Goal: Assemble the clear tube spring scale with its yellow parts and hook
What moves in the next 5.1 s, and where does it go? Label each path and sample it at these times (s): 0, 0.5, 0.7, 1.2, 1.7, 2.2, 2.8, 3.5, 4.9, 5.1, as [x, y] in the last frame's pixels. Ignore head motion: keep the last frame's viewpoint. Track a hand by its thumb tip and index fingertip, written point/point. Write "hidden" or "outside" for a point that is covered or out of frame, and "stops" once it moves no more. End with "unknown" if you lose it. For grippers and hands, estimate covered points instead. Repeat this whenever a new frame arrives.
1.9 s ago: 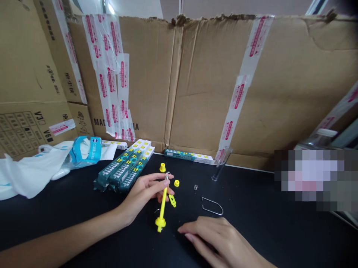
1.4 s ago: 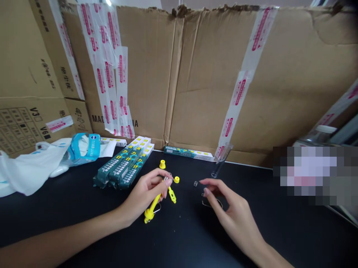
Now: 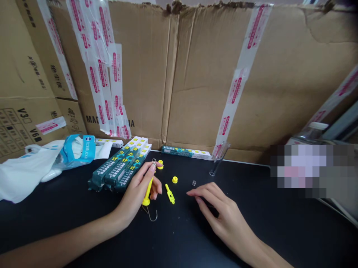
yellow rod with spring and metal hook: [149, 188] [148, 192] [149, 192] [150, 195] [151, 201] [159, 203] [164, 201] [168, 206] [161, 203] [163, 204]
yellow slotted connector with stem: [170, 194] [170, 194] [170, 194] [170, 194] [170, 194] [170, 194] [196, 200] [205, 206] [201, 213] [200, 215]
left hand: [158, 165]/[162, 165] [160, 167]/[162, 172] [161, 167]/[162, 175] [164, 170]/[165, 178] [170, 178]/[169, 188] [178, 195]/[175, 193] [174, 203]/[178, 208] [183, 214]/[186, 208] [179, 208]/[187, 210] [179, 208]/[184, 211]
right hand: [200, 198]/[188, 196] [196, 206]/[183, 203] [194, 207]/[181, 202] [207, 189]/[198, 184] [199, 200]/[186, 194] [187, 208]/[172, 207] [195, 201]/[186, 202] [188, 204]/[188, 215] [188, 211]/[188, 220] [187, 213]/[188, 221]

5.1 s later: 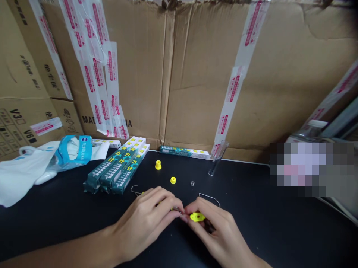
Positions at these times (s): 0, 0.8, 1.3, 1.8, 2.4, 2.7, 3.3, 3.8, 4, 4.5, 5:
yellow rod with spring and metal hook: [160, 205] [155, 205] [155, 204] [150, 206] [152, 205] [151, 204] [150, 205] [150, 206] [150, 207] stops
yellow slotted connector with stem: [197, 217] [187, 209] [184, 210] [185, 209] [188, 208] [187, 209] [182, 209] [188, 212] [188, 212] [183, 214] [188, 207]
left hand: [176, 210]/[182, 213] [172, 201]/[176, 204] [173, 202]/[177, 204] [170, 205]/[179, 200] [177, 213]/[183, 204] [175, 207]/[181, 198] [174, 206]/[173, 219] [172, 204]/[172, 213] [172, 204]/[172, 211] [170, 206]/[173, 214] [165, 203]/[170, 209]
right hand: [185, 215]/[186, 223] [185, 214]/[181, 214] [180, 213]/[173, 211] [179, 210]/[173, 212] [180, 207]/[178, 221] [181, 210]/[181, 223] [184, 212]/[184, 223] [182, 213]/[178, 202] [186, 213]/[179, 200] [180, 218]/[178, 217] [183, 210]/[182, 210]

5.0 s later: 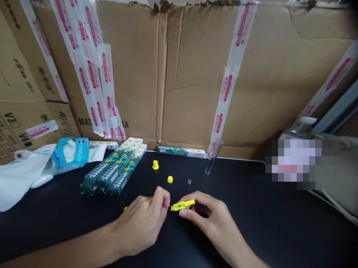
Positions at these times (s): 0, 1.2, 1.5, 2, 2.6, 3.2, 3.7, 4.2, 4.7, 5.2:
yellow slotted connector with stem: [183, 205] [177, 197] [176, 197] [177, 197] [178, 197] stops
small metal spring: [189, 182] [189, 182] [189, 182] [189, 182] [189, 182] [189, 182] [187, 189] [185, 200] hidden hidden
left hand: [162, 202]/[166, 208] [170, 200]/[167, 212] stops
right hand: [179, 208]/[178, 209] [199, 184]/[193, 193] [195, 187]/[193, 183] [203, 193]/[202, 206] [195, 188]/[196, 189] [196, 184]/[191, 172] [191, 187]/[187, 186] [181, 202]/[181, 193] [210, 176]/[216, 179] [204, 169]/[208, 169]

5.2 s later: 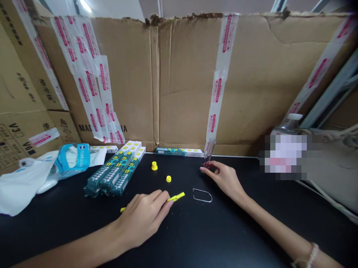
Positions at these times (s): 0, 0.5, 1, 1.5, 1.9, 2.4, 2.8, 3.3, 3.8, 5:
yellow rod with spring and metal hook: [143, 205] [142, 206] [154, 204] [157, 203] [158, 202] [159, 203] [167, 198] [175, 187] [180, 194] [177, 197]
yellow slotted connector with stem: [176, 197] [176, 195] [183, 194] [186, 192] [188, 193] [188, 193] [199, 182] [209, 174] [208, 169] [203, 169]
clear plastic tube: [209, 155] [202, 174] [197, 186] [197, 185] [199, 188] [195, 188] [204, 178] [214, 172] [191, 184] [186, 186]
left hand: [168, 200]/[166, 209] [168, 199]/[166, 208] [167, 205]/[173, 191] [163, 203]/[173, 188] [165, 201]/[169, 179] [169, 205]/[167, 178] [177, 215]/[169, 183] [169, 198]/[170, 188] [173, 210]/[175, 198] [167, 209]/[177, 192]
right hand: [200, 168]/[205, 167] [185, 190]/[180, 185] [178, 200]/[174, 191] [181, 198]/[176, 190] [177, 201]/[174, 193] [173, 203]/[169, 195] [185, 190]/[181, 183] [194, 179]/[190, 172] [176, 201]/[180, 185] [176, 195]/[174, 194]

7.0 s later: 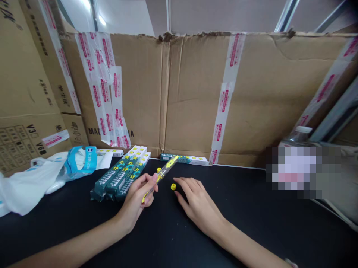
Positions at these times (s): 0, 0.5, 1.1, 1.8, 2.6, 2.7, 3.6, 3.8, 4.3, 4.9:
yellow rod with spring and metal hook: [151, 191] [153, 194] [159, 195] [163, 199] [163, 199] [162, 199] [162, 203] [162, 204] [162, 205] [161, 201]
yellow slotted connector with stem: [172, 162] [182, 172] [186, 184] [190, 193] [189, 192] [188, 189] [189, 195] [189, 198] [188, 198] [188, 193]
clear plastic tube: [160, 177] [166, 183] [173, 190] [177, 196] [177, 196] [175, 194] [176, 199] [176, 201] [175, 202] [175, 197]
large yellow end cap: [159, 170] [161, 173] [205, 183] [203, 188] [202, 190] [201, 188] [198, 192] [198, 195] [198, 197] [198, 189]
left hand: [159, 175]/[154, 188] [162, 182]/[161, 187] [169, 189]/[172, 191] [174, 193]/[176, 196] [173, 193]/[175, 199] [171, 190]/[174, 197] [171, 193]/[175, 203] [172, 196]/[175, 204] [171, 194]/[172, 208] [171, 189]/[171, 205]
right hand: [178, 192]/[172, 181] [162, 173]/[163, 173] [206, 187]/[205, 183] [204, 189]/[202, 186] [202, 192]/[201, 189] [203, 193]/[200, 187] [202, 195]/[198, 188] [200, 196]/[196, 191] [200, 201]/[203, 198] [203, 193]/[197, 185]

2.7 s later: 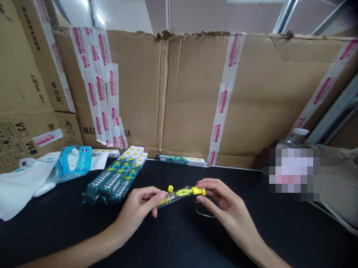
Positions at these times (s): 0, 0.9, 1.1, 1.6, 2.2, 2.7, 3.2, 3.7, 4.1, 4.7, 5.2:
yellow slotted connector with stem: [185, 192] [186, 198] [186, 201] [185, 201] [185, 196] stops
clear plastic tube: [172, 197] [172, 203] [172, 205] [171, 205] [171, 200] stops
large yellow end cap: [199, 191] [195, 195] [195, 199] [195, 201] [196, 193] [197, 193] [195, 196] [195, 196] stops
left hand: [168, 193]/[171, 200] [167, 196]/[171, 207] [168, 199]/[171, 208] [168, 197]/[169, 212] [167, 192]/[168, 208] [167, 193]/[167, 208] [167, 194]/[169, 207] [168, 197]/[170, 204] [168, 198]/[171, 204] [167, 196]/[170, 202] [167, 195]/[169, 205]
right hand: [201, 196]/[197, 190] [199, 198]/[195, 191] [198, 199]/[193, 194] [197, 205]/[201, 201] [201, 196]/[195, 187] [201, 197]/[195, 186] [202, 200]/[197, 194] [200, 197]/[196, 188] [201, 194]/[196, 188] [202, 198]/[199, 188] [199, 201]/[197, 188]

